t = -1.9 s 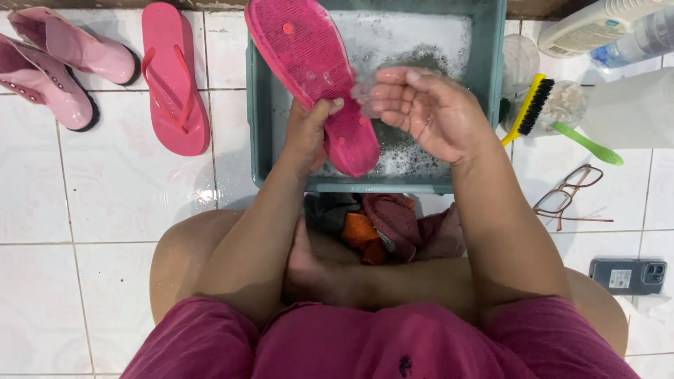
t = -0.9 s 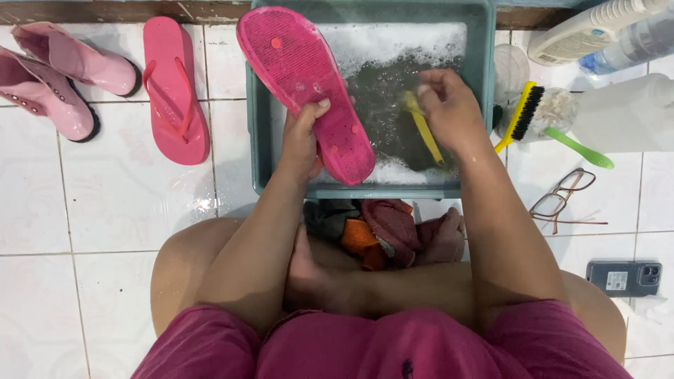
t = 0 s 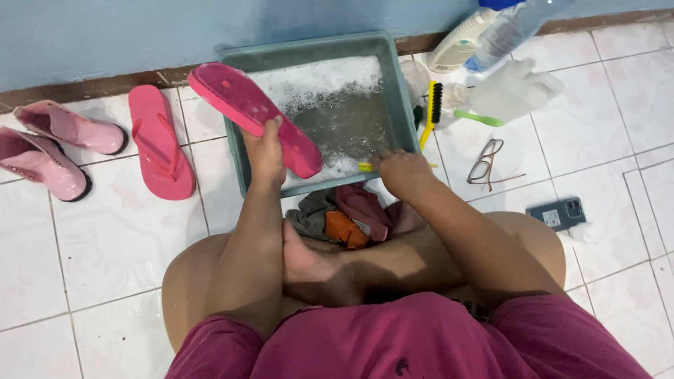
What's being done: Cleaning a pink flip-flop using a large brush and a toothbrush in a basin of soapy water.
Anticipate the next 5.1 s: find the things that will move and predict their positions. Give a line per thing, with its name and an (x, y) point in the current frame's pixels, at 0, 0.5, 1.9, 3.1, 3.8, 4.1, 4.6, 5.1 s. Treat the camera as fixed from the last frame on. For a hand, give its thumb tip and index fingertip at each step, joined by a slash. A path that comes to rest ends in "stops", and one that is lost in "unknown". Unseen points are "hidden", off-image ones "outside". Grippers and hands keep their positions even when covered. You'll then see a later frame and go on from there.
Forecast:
pink flip-flop: (256, 116) (254, 118) (273, 120) (281, 116) (305, 125) (310, 123) (316, 124) (323, 129)
small yellow toothbrush: (396, 166) (454, 143) (401, 94) stops
green and white toothbrush: (473, 117) (473, 117) (450, 118) (338, 158) (326, 173) (332, 146) (342, 116) (364, 68)
left hand: (280, 119)/(263, 109) (278, 123)/(259, 110) (248, 106)/(280, 101) (260, 101)/(296, 106) (289, 106)/(315, 114) (293, 108)/(318, 118) (301, 109)/(328, 123) (312, 126)/(331, 123)
right hand: (384, 163)/(372, 160) (418, 127)/(431, 139) (448, 122)/(452, 112) (354, 160)/(347, 154) (344, 170)/(338, 163) (347, 156)/(343, 148) (364, 118)/(364, 111) (375, 89)/(376, 78)

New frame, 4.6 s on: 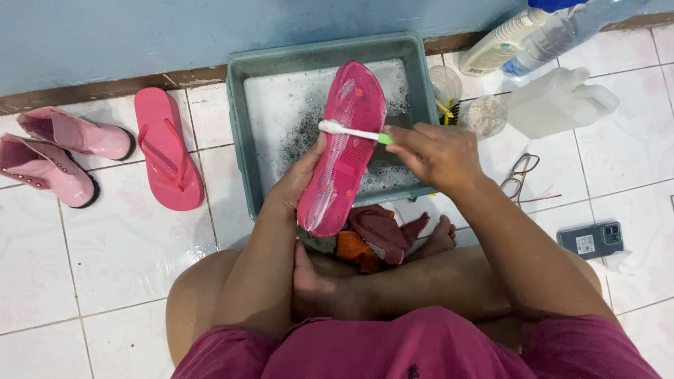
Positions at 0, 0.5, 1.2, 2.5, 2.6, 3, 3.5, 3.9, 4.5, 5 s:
pink flip-flop: (343, 148) (351, 148) (342, 144) (299, 126) (299, 123) (296, 123) (300, 125) (303, 129) (305, 127) (331, 135)
green and white toothbrush: (374, 136) (406, 86) (391, 92) (376, 186) (359, 196) (355, 205) (379, 183) (457, 144) (504, 129) (458, 146)
left hand: (328, 132)/(357, 147) (339, 147)/(360, 140) (319, 139)/(354, 147) (275, 113)/(315, 110) (274, 113)/(314, 109) (269, 116)/(312, 109) (274, 117)/(317, 112) (277, 117)/(323, 113) (279, 121)/(328, 112) (305, 122)/(347, 131)
right hand: (398, 137)/(399, 129) (416, 109)/(418, 96) (398, 116)/(404, 105) (389, 198)/(385, 190) (378, 206)/(375, 196) (373, 210)/(370, 201) (391, 197)/(387, 188) (469, 166)/(473, 164) (503, 129)/(512, 131) (476, 163)/(473, 155)

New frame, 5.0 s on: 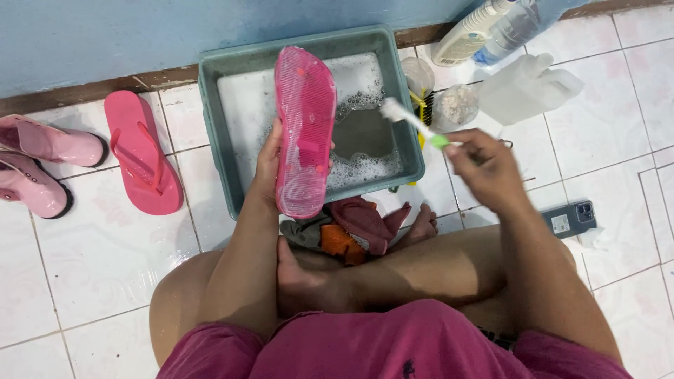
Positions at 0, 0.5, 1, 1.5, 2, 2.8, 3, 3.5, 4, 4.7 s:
pink flip-flop: (304, 131) (306, 142) (310, 147) (308, 145) (300, 136) (309, 138) (292, 131) (292, 128) (281, 129) (272, 108)
green and white toothbrush: (430, 134) (366, 105) (361, 151) (349, 147) (371, 124) (354, 128) (336, 197) (350, 165) (473, 120) (474, 135)
left hand: (277, 119)/(321, 126) (283, 126)/(325, 142) (286, 131)/(327, 147) (287, 130)/(327, 140) (276, 132)/(311, 130) (282, 127)/(317, 126) (267, 122)/(303, 119) (264, 121)/(309, 125) (256, 119)/(305, 117) (248, 96)/(282, 94)
right hand: (447, 150)/(444, 142) (384, 129)/(381, 124) (378, 161)/(376, 153) (364, 161)/(364, 155) (380, 145)/(381, 139) (361, 153)/(361, 147) (351, 206)/(350, 197) (364, 187)/(364, 181) (477, 140)/(481, 134) (427, 319)/(405, 285)

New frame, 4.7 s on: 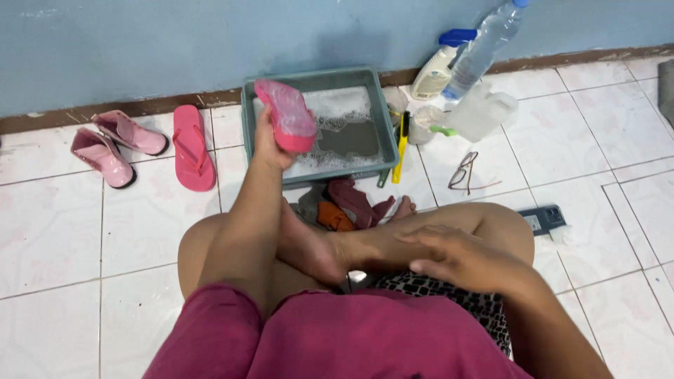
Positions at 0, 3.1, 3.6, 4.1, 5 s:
pink flip-flop: (286, 114) (278, 140) (273, 137) (269, 136) (277, 142)
large yellow brush with black bristles: (402, 146) (402, 146) (402, 146) (402, 146) (425, 143)
left hand: (268, 102)/(295, 104) (261, 128)/(288, 127) (257, 128)/(287, 127) (251, 129)/(284, 124) (262, 136)/(292, 135)

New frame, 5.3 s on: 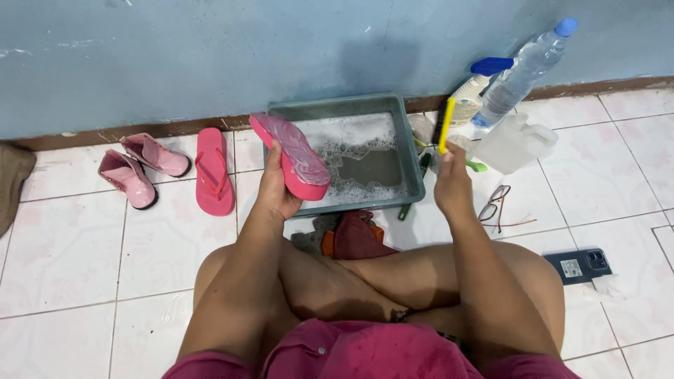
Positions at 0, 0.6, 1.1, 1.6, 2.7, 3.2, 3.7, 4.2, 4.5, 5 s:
pink flip-flop: (291, 155) (314, 141) (331, 154) (312, 145) (328, 146) (326, 146) (312, 141) (305, 140) (316, 141) (311, 142)
large yellow brush with black bristles: (443, 135) (333, 156) (342, 148) (334, 164) (351, 151) (342, 153) (337, 166) (344, 173) (337, 163) (342, 172)
left hand: (277, 140)/(294, 139) (303, 135)/(311, 136) (327, 139)/(325, 138) (305, 135)/(306, 133) (318, 141)/(324, 138) (320, 140)/(321, 135) (302, 136)/(309, 133) (296, 135)/(302, 133) (308, 138)/(313, 134) (303, 140)/(307, 136)
right hand: (448, 155)/(446, 146) (351, 176)/(340, 165) (355, 169)/(347, 159) (348, 184)/(339, 173) (362, 168)/(355, 159) (355, 171)/(347, 160) (350, 188)/(343, 178) (359, 190)/(351, 181) (353, 186)/(343, 175) (357, 188)/(348, 179)

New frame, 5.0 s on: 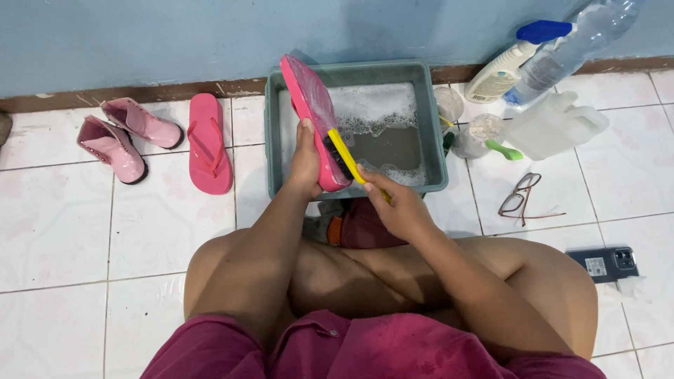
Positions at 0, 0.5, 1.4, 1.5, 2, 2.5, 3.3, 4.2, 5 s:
large yellow brush with black bristles: (352, 164) (360, 158) (350, 144) (346, 141) (339, 161) (349, 167) (346, 166) (354, 152) (394, 128)
left hand: (305, 121)/(309, 114) (306, 121)/(312, 113) (310, 117)/(316, 110) (310, 118)/(316, 113) (305, 118)/(310, 114) (297, 118)/(302, 115) (300, 118)/(303, 114) (297, 117)/(321, 123) (311, 112)/(331, 115)
right hand: (368, 181)/(357, 169) (373, 177)/(364, 167) (366, 167)/(356, 155) (362, 165)/(355, 154) (357, 185)/(347, 173) (365, 186)/(355, 175) (362, 187)/(352, 174) (369, 174)/(360, 159) (400, 142)/(395, 135)

